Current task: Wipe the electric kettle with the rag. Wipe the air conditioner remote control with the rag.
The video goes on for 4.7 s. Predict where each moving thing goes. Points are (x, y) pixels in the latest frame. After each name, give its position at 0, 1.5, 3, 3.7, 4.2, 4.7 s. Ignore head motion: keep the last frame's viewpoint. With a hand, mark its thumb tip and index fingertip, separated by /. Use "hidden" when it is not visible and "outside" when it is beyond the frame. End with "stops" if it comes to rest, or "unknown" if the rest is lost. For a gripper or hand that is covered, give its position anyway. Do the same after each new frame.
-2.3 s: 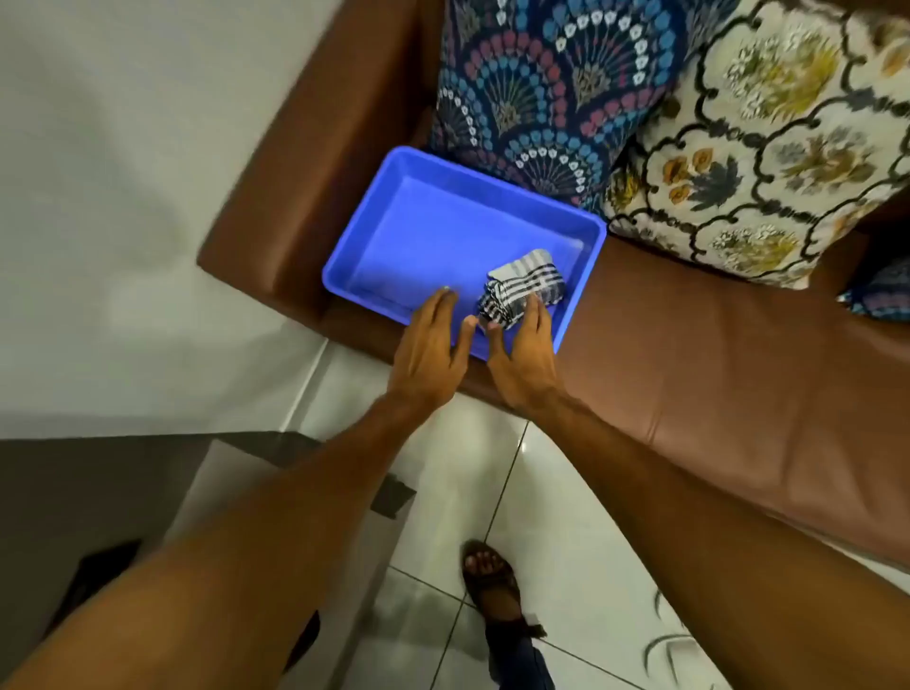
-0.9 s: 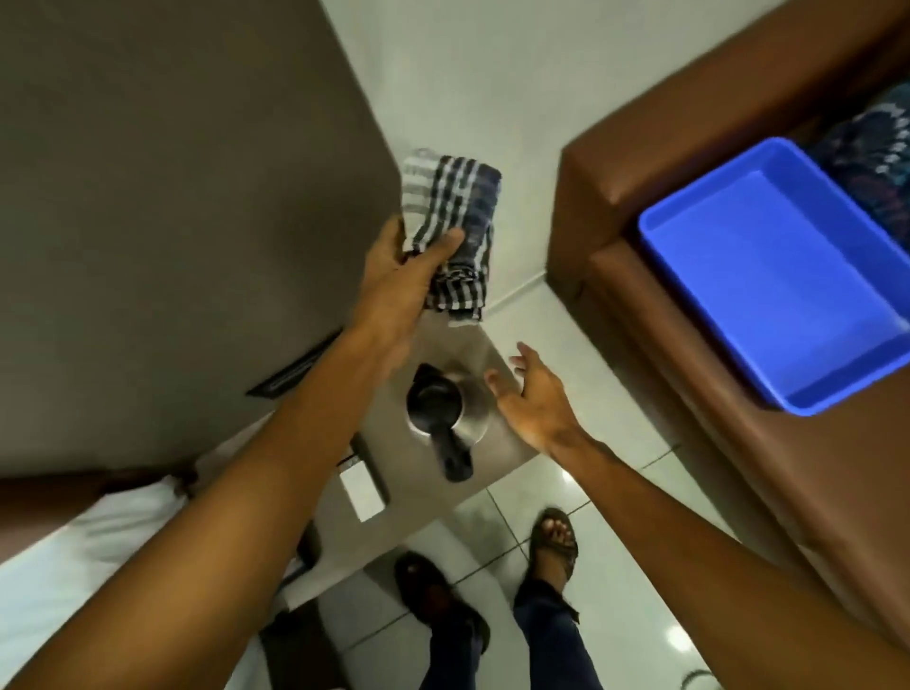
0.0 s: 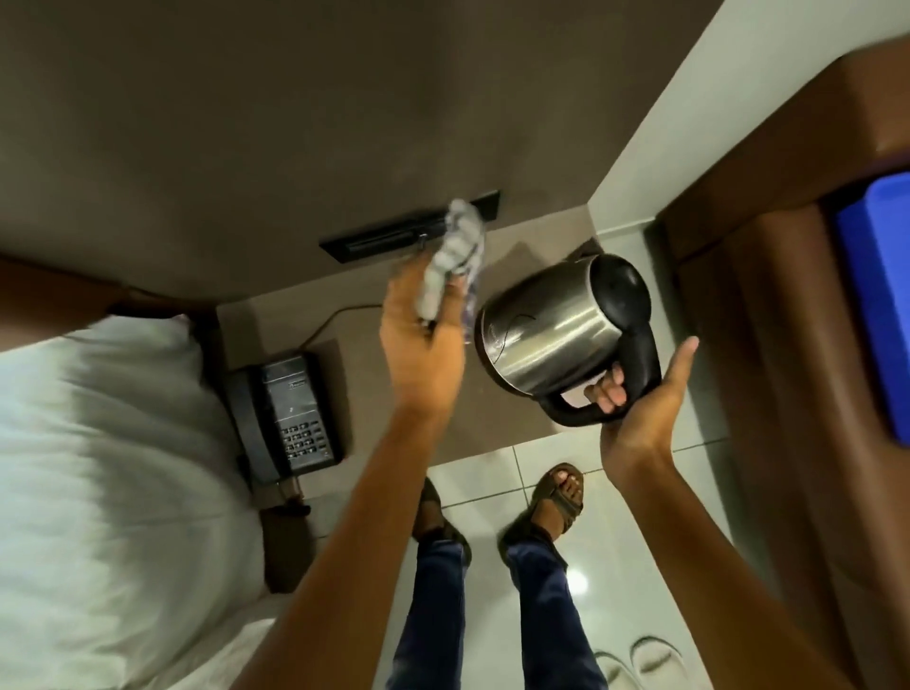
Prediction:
black and white checkered rag: (454, 263) (569, 228) (481, 331) (405, 404) (369, 416) (351, 419)
steel electric kettle: (566, 330) (579, 324) (563, 319) (549, 315) (544, 348) (539, 352)
left hand: (456, 283)/(447, 261) (525, 272)/(564, 228) (471, 380)/(474, 345) (395, 403)/(386, 386) (365, 418)/(352, 403) (344, 416)/(330, 403)
right hand: (685, 340)/(620, 384) (701, 335)/(625, 396) (683, 336)/(612, 382) (639, 311)/(585, 354) (596, 360)/(560, 378) (499, 457)/(499, 458)

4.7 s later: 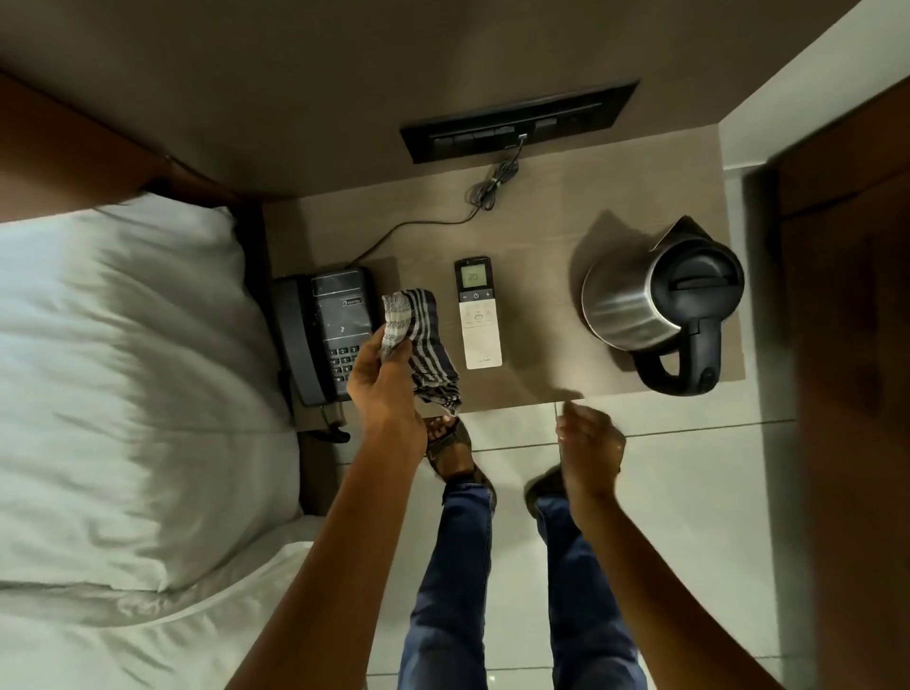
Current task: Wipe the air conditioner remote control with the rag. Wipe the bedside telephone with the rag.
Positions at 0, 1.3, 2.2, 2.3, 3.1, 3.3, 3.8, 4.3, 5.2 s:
black and white checkered rag: (421, 346) (398, 257) (458, 229) (456, 290) (471, 262) (469, 199) (474, 354) (441, 361) (390, 371)
white air conditioner remote: (478, 312) (500, 278) (474, 274) (471, 267) (462, 267) (476, 276) (464, 300) (477, 304) (478, 314)
left hand: (413, 342)/(398, 325) (390, 261)/(383, 238) (444, 270)/(458, 232) (449, 319)/(464, 292) (444, 274)/(464, 261) (450, 227)/(475, 196) (450, 348)/(464, 344) (413, 355)/(432, 351) (371, 383)/(382, 365)
right hand: (571, 410)/(567, 411) (530, 256)/(474, 269) (487, 265)/(442, 267) (496, 261)/(444, 267) (476, 263)/(433, 269) (479, 256)/(431, 258) (484, 283)/(444, 304) (474, 307)/(479, 304) (457, 333)/(507, 318)

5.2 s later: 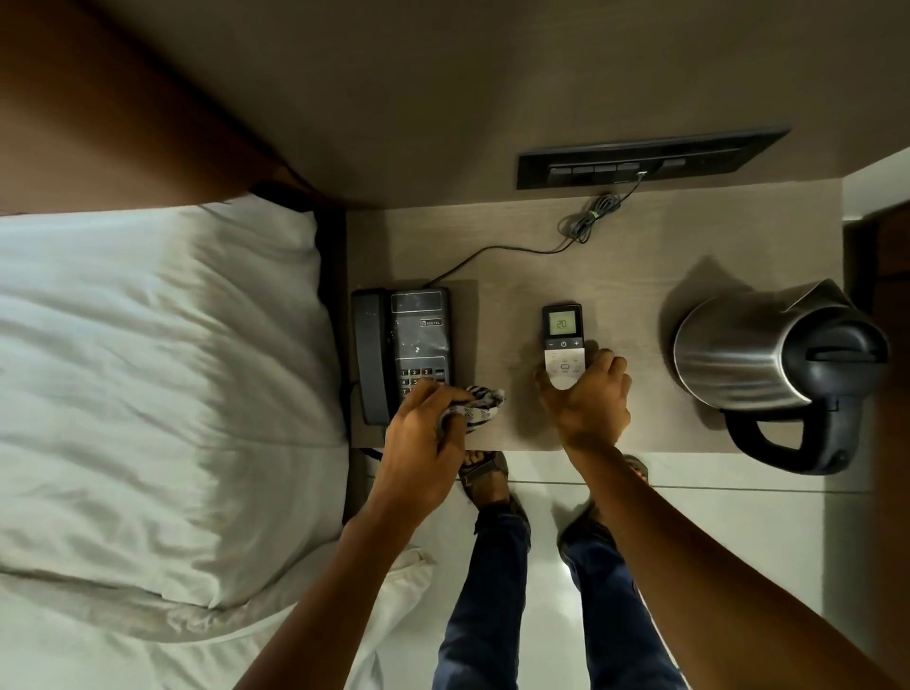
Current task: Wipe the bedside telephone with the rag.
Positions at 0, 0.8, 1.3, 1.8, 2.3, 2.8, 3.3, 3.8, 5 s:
black and white checkered rag: (476, 405) (426, 310) (420, 321) (415, 318) (439, 329) (421, 311) (423, 365) (421, 423) (467, 420)
left hand: (455, 416)/(468, 398) (436, 356)/(427, 308) (418, 362)/(413, 315) (413, 351)/(407, 312) (442, 368)/(442, 335) (412, 347)/(419, 305) (420, 405)/(423, 361) (432, 464)/(424, 411) (453, 408)/(457, 391)
right hand: (538, 369)/(591, 359) (461, 338)/(459, 317) (449, 309)/(461, 297) (447, 309)/(460, 299) (449, 311)/(456, 306) (452, 314)/(463, 301) (447, 309)/(455, 302) (448, 310)/(454, 309) (486, 340)/(473, 348)

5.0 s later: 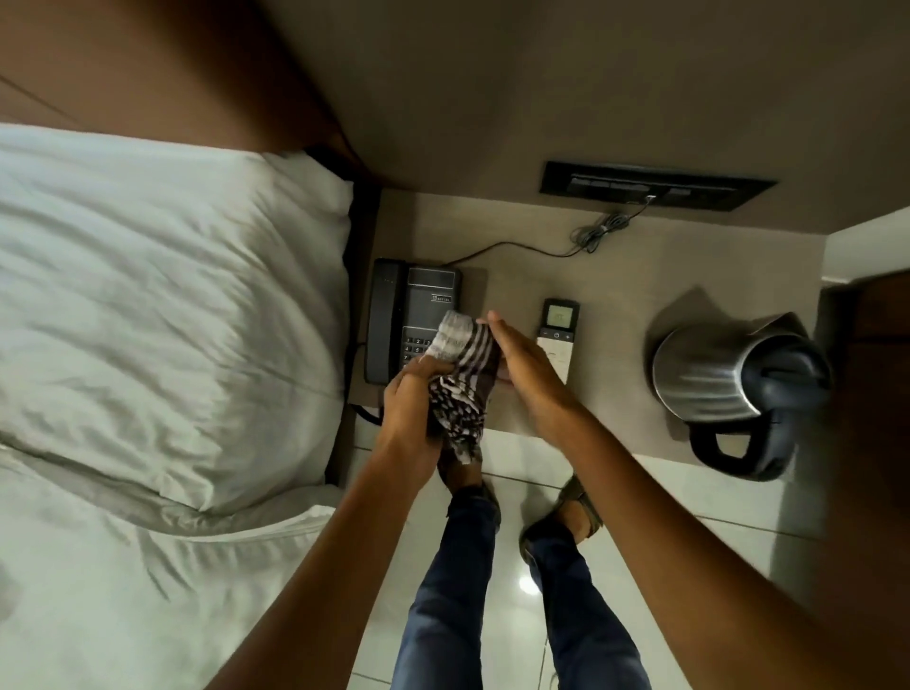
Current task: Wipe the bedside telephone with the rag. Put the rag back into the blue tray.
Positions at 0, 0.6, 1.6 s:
black and white checkered rag: (461, 381) outside outside
left hand: (451, 366)/(456, 356) outside outside
right hand: (490, 313)/(476, 323) outside outside

